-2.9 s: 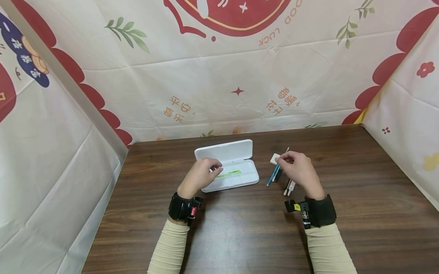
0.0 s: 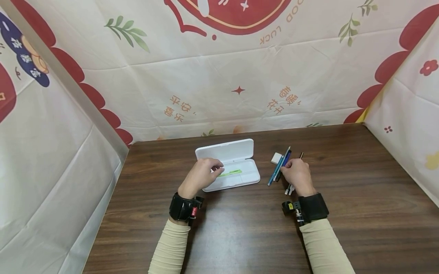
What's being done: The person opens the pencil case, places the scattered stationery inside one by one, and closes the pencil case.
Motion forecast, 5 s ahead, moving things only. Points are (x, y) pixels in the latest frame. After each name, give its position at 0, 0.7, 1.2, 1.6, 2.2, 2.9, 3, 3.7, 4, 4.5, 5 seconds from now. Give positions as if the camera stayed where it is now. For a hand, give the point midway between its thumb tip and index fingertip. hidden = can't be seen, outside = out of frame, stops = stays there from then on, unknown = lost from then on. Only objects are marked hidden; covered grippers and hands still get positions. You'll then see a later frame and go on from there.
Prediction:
dark blue pen: (284, 165) (284, 165) (284, 165) (285, 164) (285, 163) (283, 162) (283, 161) (279, 155) (276, 154) (274, 155) (265, 156)
right hand: (290, 170) (291, 172) (291, 173) (291, 173) (291, 173) (289, 170) (289, 168) (286, 162) (284, 161) (281, 162) (272, 163)

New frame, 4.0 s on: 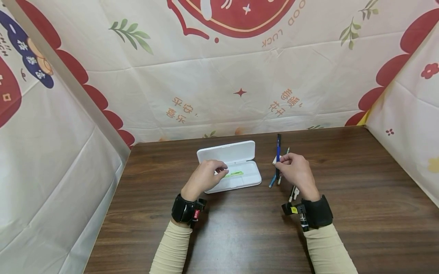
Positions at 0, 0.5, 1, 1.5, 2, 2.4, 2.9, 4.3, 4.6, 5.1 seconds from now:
dark blue pen: (278, 156) (275, 156) (266, 158) (262, 159) (255, 160) (247, 162) (243, 165) (238, 166) stops
left hand: (235, 171) (235, 171) (237, 171) (238, 170) (239, 169) (240, 169) (242, 168) (247, 171) stops
right hand: (285, 163) (282, 164) (274, 165) (269, 166) (263, 167) (255, 170) (250, 173) (244, 175) stops

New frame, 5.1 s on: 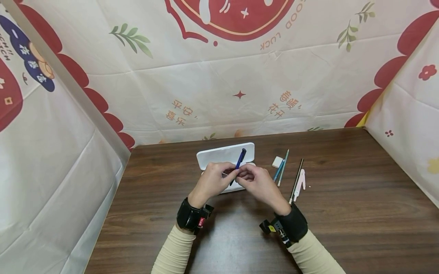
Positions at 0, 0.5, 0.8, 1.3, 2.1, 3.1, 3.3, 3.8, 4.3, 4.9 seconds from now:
dark blue pen: (237, 167) (237, 167) (237, 167) (234, 166) (232, 166) (228, 166) (226, 167) (226, 168) stops
left hand: (246, 171) (245, 171) (245, 170) (242, 169) (241, 169) (236, 169) (235, 170) (234, 171) (232, 173) (231, 174)
right hand: (243, 176) (244, 174) (246, 173) (248, 171) (254, 168) (257, 166) stops

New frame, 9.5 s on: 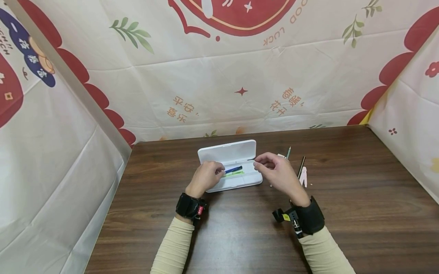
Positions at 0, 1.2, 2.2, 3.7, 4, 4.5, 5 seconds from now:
teal green pencil: (289, 154) (289, 154) (289, 154) (289, 154) (289, 154) (289, 154) (274, 169)
right hand: (262, 163) (272, 160) (282, 160) (293, 171) stops

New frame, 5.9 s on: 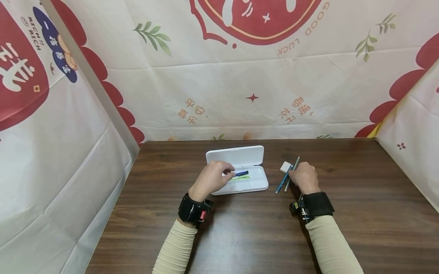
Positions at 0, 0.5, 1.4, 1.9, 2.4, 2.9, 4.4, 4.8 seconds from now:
teal green pencil: (292, 174) (293, 175) (294, 175) (294, 170) (295, 164) (297, 160) (279, 155) (272, 156)
right hand: (300, 176) (300, 175) (299, 176) (300, 172) (301, 165) (303, 160) (286, 156) (279, 158)

